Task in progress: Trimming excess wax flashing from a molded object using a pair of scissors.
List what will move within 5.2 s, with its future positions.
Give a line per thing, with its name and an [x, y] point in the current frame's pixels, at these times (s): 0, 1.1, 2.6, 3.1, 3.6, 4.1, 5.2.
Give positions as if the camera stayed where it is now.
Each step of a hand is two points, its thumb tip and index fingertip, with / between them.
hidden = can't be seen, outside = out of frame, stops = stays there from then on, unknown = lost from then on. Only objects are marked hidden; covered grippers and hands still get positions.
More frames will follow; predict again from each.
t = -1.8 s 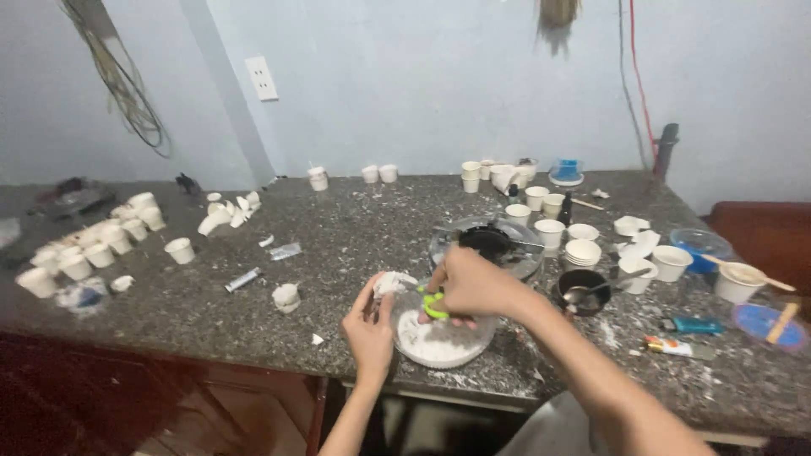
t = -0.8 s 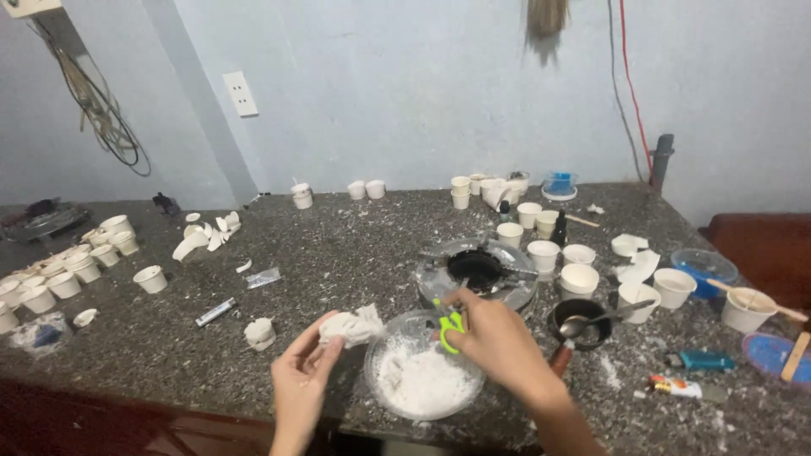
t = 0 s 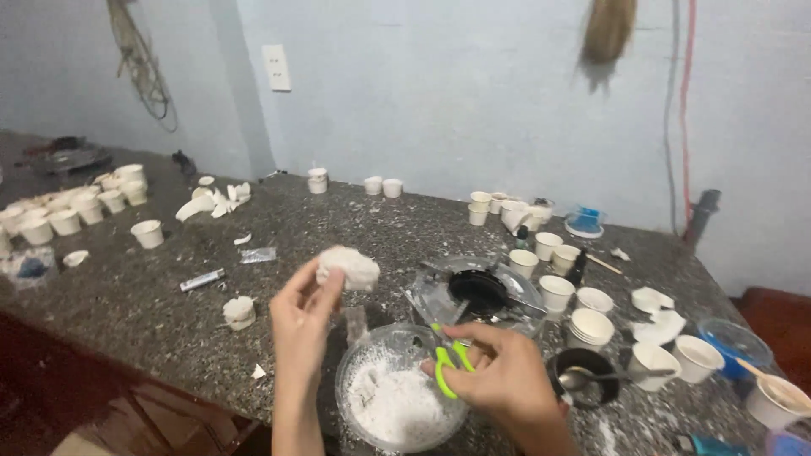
green-handled scissors: [442, 342] [404, 347] [441, 359] [430, 371] [436, 376] [425, 378] [423, 384]
white molded wax piece: [348, 267] [341, 313] [364, 325] [357, 326] [360, 331] [367, 336] [364, 340]
left hand: [343, 276]/[340, 252] [338, 321]/[341, 297] [362, 336]/[360, 307] [352, 336]/[354, 306] [354, 341]/[364, 314] [362, 347]/[368, 317] [360, 350]/[369, 323]
right hand: [427, 370]/[437, 337] [404, 380]/[405, 326] [447, 397]/[441, 353] [428, 406]/[431, 372] [443, 403]/[430, 370] [429, 413]/[428, 372] [439, 417]/[426, 372]

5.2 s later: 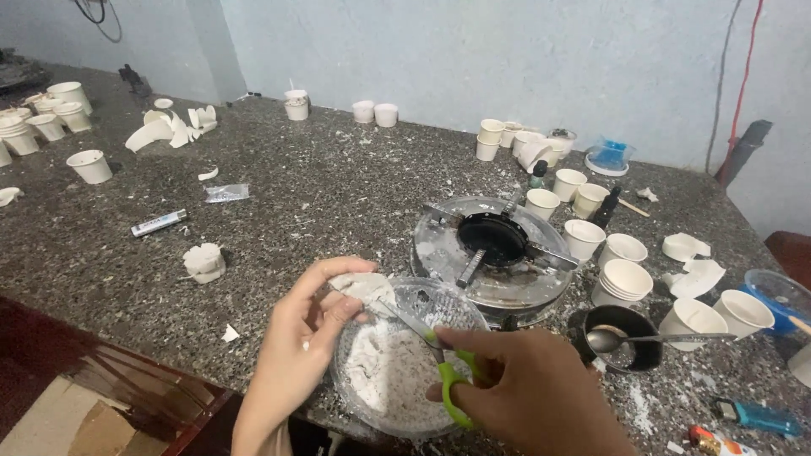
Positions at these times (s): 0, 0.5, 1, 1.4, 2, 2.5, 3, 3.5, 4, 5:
green-handled scissors: [435, 343] [438, 329] [437, 338] [440, 321] [438, 341] [434, 325] [433, 327] [432, 328] [448, 331] [444, 333]
white molded wax piece: [364, 289] [362, 279] [369, 284] [360, 280] [366, 285] [359, 271] [350, 273] [361, 281] stops
left hand: [358, 302]/[371, 269] [362, 290]/[362, 254] [365, 298]/[377, 262] [351, 287]/[358, 257] [360, 302]/[372, 264] [355, 286]/[352, 245] [342, 284]/[349, 246] [352, 287]/[362, 253] [342, 291]/[354, 256] [350, 292]/[363, 259]
right hand: [455, 385]/[439, 329] [453, 369]/[443, 317] [432, 385]/[439, 327] [463, 363]/[450, 305] [439, 387]/[439, 328] [447, 368]/[442, 312] [428, 383]/[434, 312] [444, 371]/[437, 316] [449, 375]/[448, 321] [456, 374]/[448, 329]

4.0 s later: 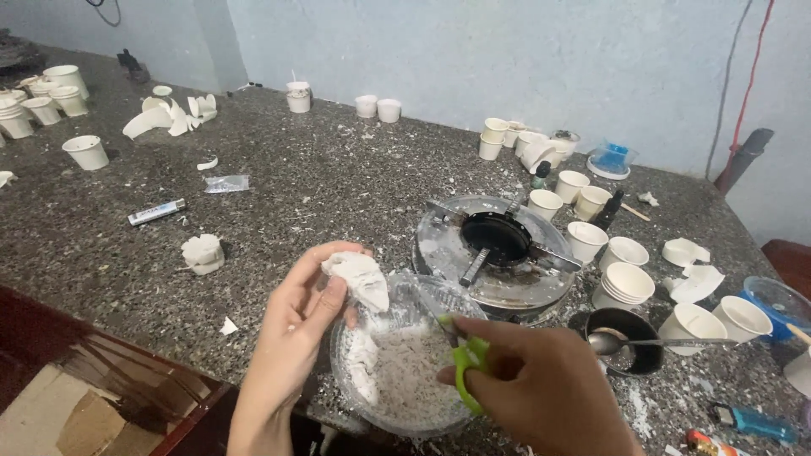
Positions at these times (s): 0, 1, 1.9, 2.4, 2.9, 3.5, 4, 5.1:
green-handled scissors: [451, 329] [448, 331] [449, 329] [441, 339] [448, 335] [436, 339] [446, 326] [435, 326]
white molded wax piece: [359, 277] [364, 279] [373, 280] [378, 284] [374, 287] [370, 279] [368, 283] [360, 275]
left hand: [347, 285]/[360, 251] [354, 287]/[368, 254] [362, 287]/[374, 253] [370, 290]/[386, 260] [362, 288]/[379, 262] [361, 288]/[373, 253] [352, 292]/[367, 256] [349, 279]/[358, 246]
right hand: [452, 373]/[452, 319] [459, 372]/[451, 327] [452, 376]/[453, 320] [435, 386]/[440, 322] [468, 372]/[446, 318] [431, 386]/[435, 323] [451, 369]/[448, 318] [449, 367]/[443, 312]

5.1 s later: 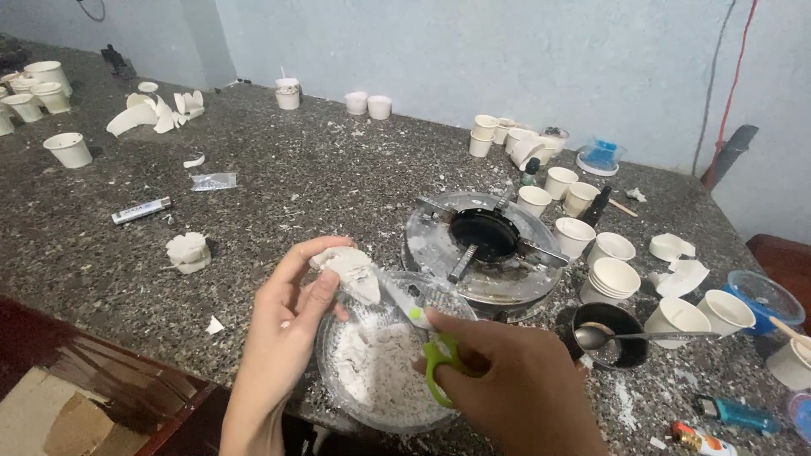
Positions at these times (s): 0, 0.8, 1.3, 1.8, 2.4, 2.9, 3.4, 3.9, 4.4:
green-handled scissors: [423, 323] [480, 263] [407, 321] [401, 330] [404, 336] [406, 331] [399, 335] [424, 321] [405, 341]
white molded wax piece: [347, 272] [342, 263] [318, 252] [329, 254] [353, 264] [347, 258] [347, 259] [331, 252] [336, 267]
left hand: [336, 276]/[346, 244] [334, 271]/[336, 236] [306, 254]/[302, 215] [320, 258]/[321, 223] [348, 266]/[349, 232] [336, 266]/[329, 235] [340, 266]/[341, 234] [320, 263]/[317, 226] [325, 270]/[333, 241]
right hand: [437, 363]/[431, 308] [472, 317]/[491, 263] [418, 372]/[418, 336] [418, 375]/[415, 341] [423, 377]/[417, 352] [388, 377]/[403, 357] [409, 386]/[415, 352] [410, 374]/[426, 334] [393, 387]/[404, 356]

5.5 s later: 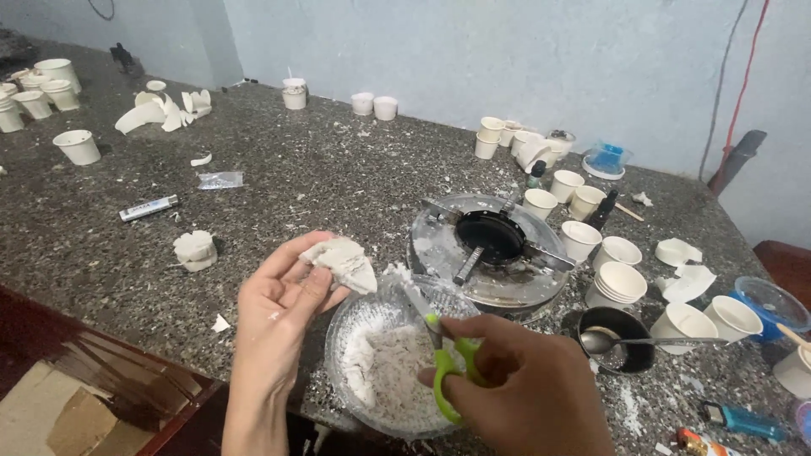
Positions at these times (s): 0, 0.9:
white molded wax piece: [341, 262] [370, 261]
left hand: [332, 276]/[329, 236] [367, 272]/[359, 233]

